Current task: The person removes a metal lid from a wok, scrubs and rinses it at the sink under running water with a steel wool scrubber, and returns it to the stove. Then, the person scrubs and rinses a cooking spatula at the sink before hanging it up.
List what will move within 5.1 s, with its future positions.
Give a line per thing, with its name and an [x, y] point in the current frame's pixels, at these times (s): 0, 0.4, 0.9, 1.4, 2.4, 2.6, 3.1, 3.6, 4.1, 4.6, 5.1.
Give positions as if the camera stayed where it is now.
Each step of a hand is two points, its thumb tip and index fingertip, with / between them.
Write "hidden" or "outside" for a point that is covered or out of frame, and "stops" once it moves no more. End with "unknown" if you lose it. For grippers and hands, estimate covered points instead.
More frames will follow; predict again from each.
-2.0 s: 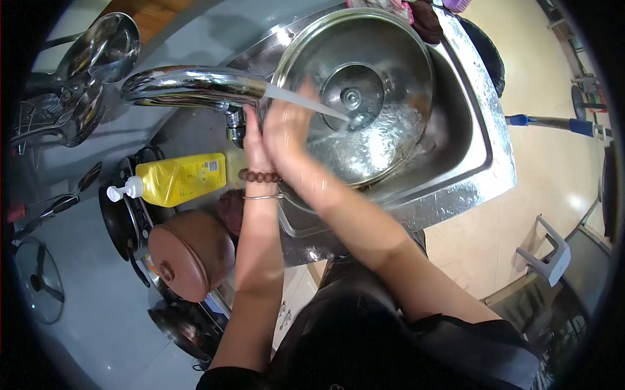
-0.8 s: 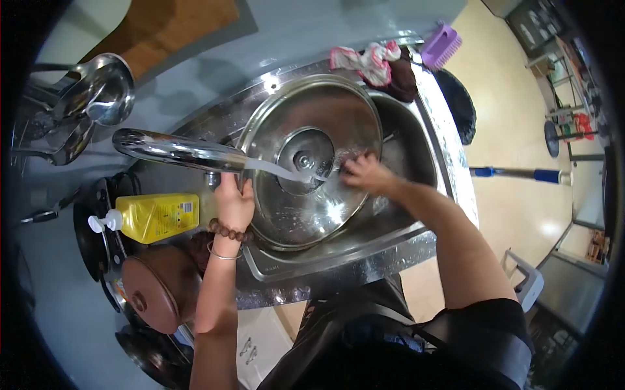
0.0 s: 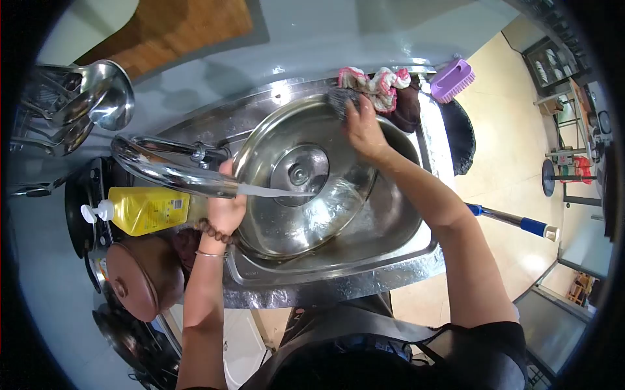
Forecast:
metal wok lid with black knob: [303, 175] [304, 176] [306, 179] [312, 183] [308, 184] [308, 185] [338, 183] [342, 216] [313, 282] [339, 309] [314, 233]
steel wool scrubber: [344, 103] [354, 106] [367, 174] [276, 208] [354, 179] [334, 152] [412, 186] [433, 236] [474, 221] [478, 188] [291, 240]
left hand: [242, 186]/[233, 159] [242, 189]/[235, 167] [241, 200]/[227, 177] [245, 192]/[241, 190] [250, 191]/[242, 196] [253, 194]/[242, 198] [284, 225]/[282, 215] [294, 245]/[277, 241] [281, 271]/[291, 265] [253, 298]/[248, 302] [236, 216]/[255, 216]
right hand: [336, 116]/[334, 99] [343, 128]/[353, 104] [349, 162]/[374, 175] [267, 223]/[281, 202] [343, 175]/[354, 183] [321, 159]/[334, 162] [398, 198]/[422, 178] [432, 224]/[444, 210] [452, 233]/[478, 193] [477, 190]/[488, 168] [291, 249]/[285, 230]

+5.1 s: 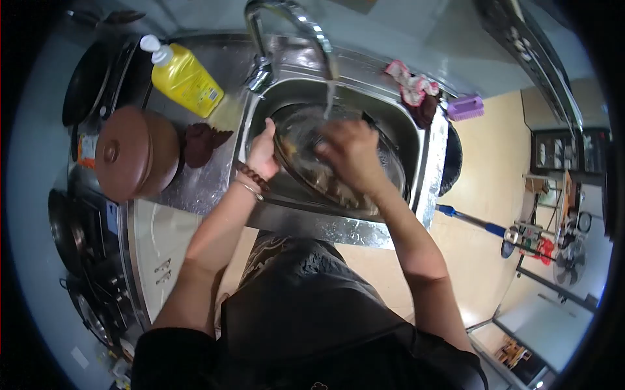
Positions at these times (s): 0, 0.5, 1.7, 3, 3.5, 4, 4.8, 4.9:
metal wok lid with black knob: [332, 161] [309, 163] [343, 121] [327, 142] [317, 138] [337, 150] [337, 139] [348, 119]
steel wool scrubber: [330, 146] [280, 136] [349, 144] [295, 111] [294, 104] [302, 102] [360, 93] [357, 86]
left hand: [273, 122]/[289, 128] [281, 148]/[281, 152] [295, 77]/[300, 75] [307, 124]/[303, 110] [302, 127]/[298, 111] [296, 106]/[298, 104] [290, 87]/[309, 91] [289, 70]/[304, 69]
right hand: [327, 153]/[328, 137] [285, 130]/[287, 127] [360, 155]/[361, 146] [304, 106]/[297, 106] [300, 102]/[291, 103] [308, 94]/[309, 94] [309, 81]/[312, 84] [297, 76]/[294, 76]

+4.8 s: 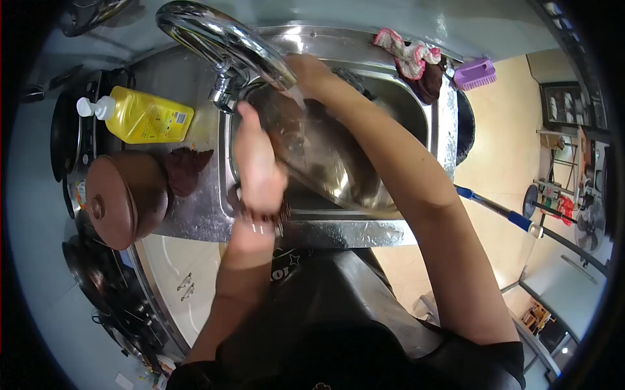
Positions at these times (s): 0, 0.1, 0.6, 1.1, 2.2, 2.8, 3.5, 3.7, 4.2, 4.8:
metal wok lid with black knob: [322, 146] [332, 119] [344, 136] [318, 169] [319, 173] [322, 169] [303, 204] [297, 202] [320, 98] [346, 116]
steel wool scrubber: [344, 80] [336, 75] [376, 144] [357, 182] [385, 191] [356, 215] [378, 124] [378, 124] hidden hidden
left hand: [246, 102]/[274, 97] [246, 75]/[265, 68] [252, 88]/[262, 86] [237, 154]/[244, 148] [239, 169]/[240, 172] [241, 171]/[241, 171] [224, 243]/[226, 226] [232, 263]/[232, 240] [225, 150]/[233, 144] [251, 146]/[271, 130]
right hand: [277, 80]/[283, 81] [255, 82]/[255, 81] [295, 146]/[298, 142] [316, 168]/[312, 158] [347, 180]/[342, 173] [333, 212]/[332, 193] [380, 135]/[373, 143] [375, 133]/[365, 143] [419, 83]/[412, 82] [467, 108]/[456, 117]

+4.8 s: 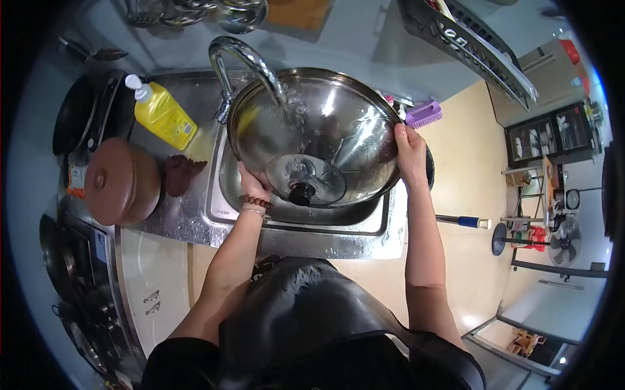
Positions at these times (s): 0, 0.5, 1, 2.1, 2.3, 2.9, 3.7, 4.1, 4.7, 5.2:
metal wok lid with black knob: [314, 138] [297, 162] [287, 159] [295, 151] [299, 146] [295, 140] [287, 140] [283, 143] [298, 145] [303, 145]
steel wool scrubber: hidden hidden hidden hidden hidden [364, 128] [335, 124] [324, 122] [344, 138] [322, 129]
left hand: [240, 161]/[256, 152] [338, 164]/[323, 130] [239, 138]/[230, 120] [251, 121]/[246, 133] [250, 117]/[247, 127] [257, 108]/[255, 120] [280, 145]/[280, 109] [286, 147]/[284, 122] [279, 147]/[278, 122] [294, 141]/[298, 106]
right hand: [398, 124]/[393, 135] [333, 124]/[344, 138] [298, 108]/[312, 115] [359, 157]/[359, 158] [348, 170]/[353, 155] [364, 141]/[371, 130] [340, 108]/[344, 108] [328, 112]/[328, 108] [349, 116]/[350, 122] [308, 112]/[311, 109]

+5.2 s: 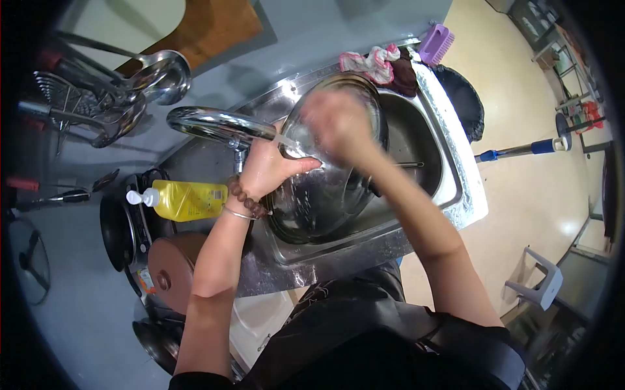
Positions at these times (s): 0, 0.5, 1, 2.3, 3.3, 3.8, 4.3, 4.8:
metal wok lid with black knob: [326, 161] [314, 161] [306, 166] [313, 160] [315, 158] [307, 154] [322, 152] [320, 156]
steel wool scrubber: [337, 132] [378, 109] [326, 128] [291, 119] [299, 128] [291, 110] [333, 92] [338, 120]
left hand: [314, 163]/[297, 121] [284, 203]/[265, 160] [296, 189]/[270, 158] [302, 180]/[279, 150] [302, 186]/[283, 161] [286, 185]/[271, 164] [313, 174]/[294, 146] [308, 173]/[286, 143]
right hand: [311, 121]/[312, 116] [359, 87]/[360, 84] [316, 109]/[309, 102] [283, 132]/[276, 111] [283, 128]/[291, 119] [293, 121]/[284, 99] [322, 98]/[329, 84] [289, 128]/[283, 122]

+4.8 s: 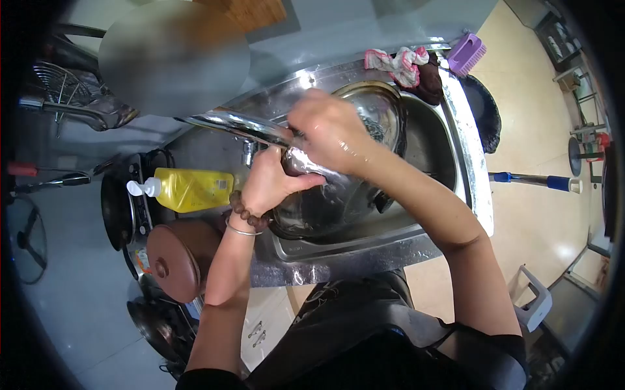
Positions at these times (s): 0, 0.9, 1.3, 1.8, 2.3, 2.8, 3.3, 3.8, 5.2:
metal wok lid with black knob: [337, 164] [327, 160] [337, 169] [347, 171] [346, 170] [342, 169] [339, 167] [335, 164] [333, 161]
steel wool scrubber: [361, 129] [326, 101] [340, 108] [373, 147] [359, 116] [372, 138] [353, 153] [377, 135] [375, 90]
left hand: [322, 180]/[301, 144] [307, 191]/[288, 158] [328, 179]/[318, 140] [329, 188]/[317, 160] [324, 191]/[309, 157] [323, 193]/[309, 164] [323, 190]/[306, 160] [321, 184]/[303, 151] [301, 228]/[294, 212]
right hand: [307, 131]/[300, 124] [321, 104]/[327, 91] [340, 109]/[341, 97] [307, 153]/[302, 140] [336, 102]/[341, 87] [344, 113]/[346, 106] [325, 147]/[316, 139] [340, 112]/[340, 110] [367, 82]/[370, 76]

